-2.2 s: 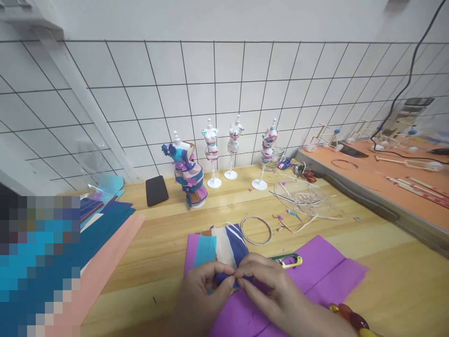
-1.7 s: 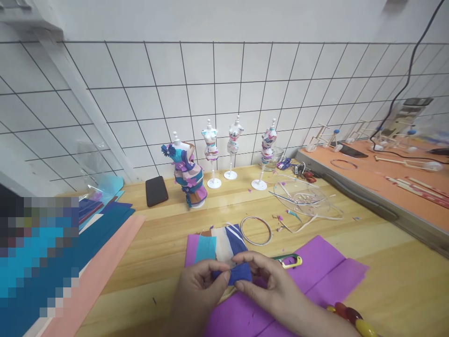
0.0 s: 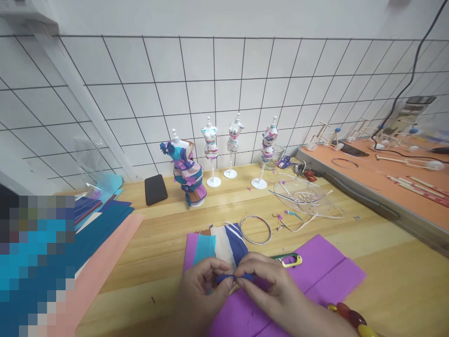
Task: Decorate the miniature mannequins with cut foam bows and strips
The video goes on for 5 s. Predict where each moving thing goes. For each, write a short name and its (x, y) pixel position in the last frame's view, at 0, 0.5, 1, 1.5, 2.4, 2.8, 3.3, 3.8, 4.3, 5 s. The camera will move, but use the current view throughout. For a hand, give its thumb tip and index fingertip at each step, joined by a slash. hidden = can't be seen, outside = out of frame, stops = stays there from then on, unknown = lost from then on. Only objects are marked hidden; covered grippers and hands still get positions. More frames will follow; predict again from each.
dark blue bow: (234, 277) (237, 280) (237, 278) (238, 272) (230, 283) (228, 283) (234, 280) (228, 281) (225, 281) (223, 280)
left hand: (234, 280)/(231, 272) (236, 286)/(232, 259) (237, 281)/(228, 253) (225, 268)/(219, 246) (233, 285)/(229, 255) (233, 283)/(227, 254) (232, 279)/(223, 248) (232, 280)/(222, 248) (235, 278)/(223, 248) (232, 276)/(218, 243)

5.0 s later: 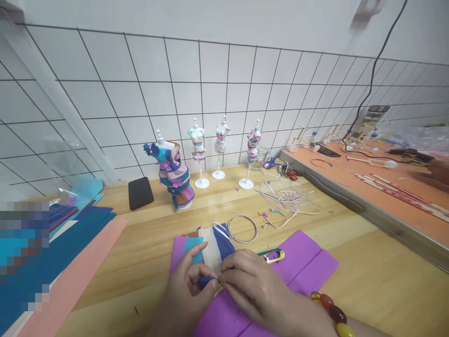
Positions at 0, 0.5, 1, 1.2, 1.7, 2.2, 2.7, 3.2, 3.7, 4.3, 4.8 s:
dark blue bow: (209, 282) (208, 262) (208, 260) (208, 260) (197, 245) (191, 247) (194, 246) (223, 281) (208, 262) (216, 268) (216, 271)
thin tape roll: (242, 228) (242, 228) (241, 229) (241, 227) (232, 227) (227, 230) (232, 237) (226, 249) stops
white tape strip: hidden (233, 261) (235, 258) (235, 258) (225, 278) (223, 284) (205, 306) (221, 315) (226, 312) (235, 308) (241, 297)
left hand: (218, 277)/(205, 244) (208, 261)/(195, 238) (207, 259)/(197, 241) (208, 259)/(198, 244) (194, 250)/(187, 239) (187, 248)/(185, 237) (192, 250)/(186, 240) (222, 283)/(216, 269) (210, 263)/(203, 257) (214, 271)/(211, 263) (214, 274)/(215, 265)
right hand: (228, 284)/(219, 287) (244, 239)/(235, 237) (240, 240)/(240, 245) (241, 235)/(242, 241) (239, 248)/(234, 247) (236, 251)/(230, 250) (234, 251)/(233, 256) (226, 277)/(213, 275) (224, 283)/(215, 286) (221, 277)/(212, 285) (220, 274)/(215, 291)

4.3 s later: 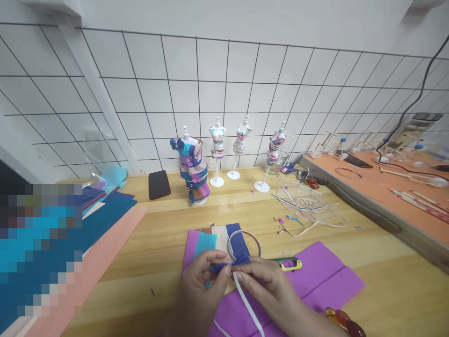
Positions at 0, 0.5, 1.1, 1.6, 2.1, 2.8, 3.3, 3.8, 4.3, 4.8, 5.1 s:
dark blue bow: (232, 265) (231, 268) (227, 264) (228, 263) (231, 271) (234, 271) (235, 270) (234, 269) (233, 268) (236, 271) (235, 273)
white tape strip: (249, 307) (255, 298) (246, 313) (248, 310) (249, 308) (251, 306) (248, 305) (245, 304) (246, 300) stops
left hand: (229, 267)/(227, 260) (229, 270)/(230, 262) (220, 266)/(223, 260) (222, 266)/(224, 261) (225, 271)/(229, 264) (228, 274)/(233, 270) (231, 275)/(233, 266) (233, 274)/(237, 269) (232, 268)/(234, 269) (235, 269)/(235, 271) (235, 269)/(235, 273)
right hand: (236, 274)/(227, 280) (237, 271)/(229, 287) (236, 280)/(224, 280) (239, 283)/(224, 270) (241, 277)/(242, 276) (241, 271)/(242, 269) (242, 272)/(240, 253) (242, 271)/(238, 249) (235, 273)/(231, 252) (234, 275)/(234, 277) (234, 277)/(234, 279)

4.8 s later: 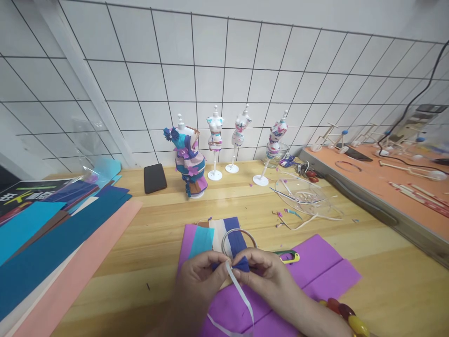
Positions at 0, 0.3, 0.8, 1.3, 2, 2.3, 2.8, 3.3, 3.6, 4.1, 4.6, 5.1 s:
dark blue bow: (233, 266) (233, 268) (234, 266) (233, 265) (232, 270) (230, 274) (232, 279) (232, 282) (230, 285) (230, 286) (232, 281) (235, 272)
white tape strip: (245, 299) (247, 296) (242, 305) (242, 305) (247, 286) (246, 285) (251, 279) (250, 292) (250, 289) (255, 287) (258, 289) (255, 301)
left hand: (232, 265)/(233, 266) (232, 264)/(233, 268) (225, 269)/(232, 271) (222, 272)/(237, 276) (229, 262)/(231, 277) (232, 265)/(229, 281) (235, 269)/(228, 281) (238, 273)/(231, 283) (236, 277)/(226, 288) (233, 278)/(226, 288) (226, 275)/(231, 288) (222, 274)/(234, 281)
right hand: (231, 271)/(231, 272) (231, 273)/(231, 274) (231, 267)/(233, 267) (233, 267)/(235, 267) (231, 271)/(234, 274) (231, 273)/(232, 274) (230, 282)/(226, 277) (231, 280)/(232, 285) (234, 288)/(230, 291) (232, 290)/(233, 291) (232, 285)/(233, 286) (235, 275)/(233, 276)

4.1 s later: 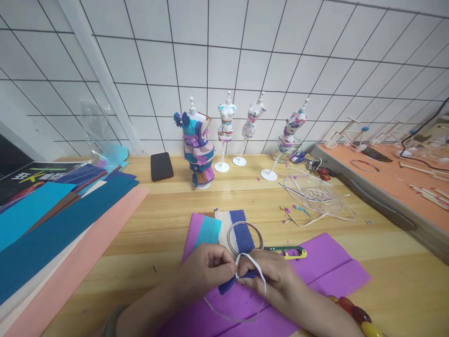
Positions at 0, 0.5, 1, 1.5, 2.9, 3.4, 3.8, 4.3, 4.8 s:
dark blue bow: (236, 276) (238, 271) (243, 263) (244, 265) (238, 279) (237, 283) stops
white tape strip: (262, 279) (265, 281) (262, 293) (251, 305) (245, 304) (238, 307) (237, 305) (220, 305) (238, 287)
left hand: (240, 268)/(232, 278) (233, 265)/(237, 277) (230, 263)/(242, 271) (234, 276)/(240, 280) (238, 272)/(233, 287) (239, 278)/(236, 288) (240, 279)/(236, 283) (241, 276)/(235, 273) (242, 278)/(234, 269)
right hand: (239, 280)/(239, 281) (239, 275)/(239, 276) (241, 266)/(239, 266) (242, 266)/(241, 269) (239, 283)/(235, 274) (240, 287)/(238, 283) stops

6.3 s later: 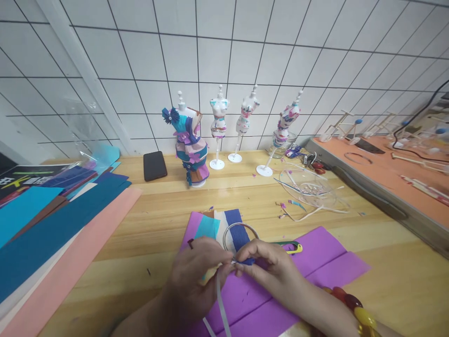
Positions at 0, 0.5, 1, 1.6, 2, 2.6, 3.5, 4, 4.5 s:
dark blue bow: (237, 263) (238, 258) (238, 251) (240, 248) (237, 257) (237, 254) (235, 262) (234, 267) (243, 255)
white tape strip: (221, 304) (236, 272) (240, 266) (249, 296) (250, 298) (249, 298) (253, 301) (252, 296) (255, 296)
left hand: (227, 265)/(237, 260) (231, 299)/(247, 292) (238, 299)/(246, 293) (227, 275)/(240, 273) (228, 259)/(235, 266) (230, 256)/(231, 270) (235, 260)/(230, 270) (233, 260)/(232, 266) (233, 268)/(243, 264)
right hand: (238, 263)/(239, 265) (239, 258)/(240, 258) (241, 250)/(242, 248) (240, 252)/(242, 245) (235, 261)/(237, 253) (233, 264)/(238, 266) (234, 271)/(233, 269) (233, 269)/(232, 269) (236, 263)/(235, 258)

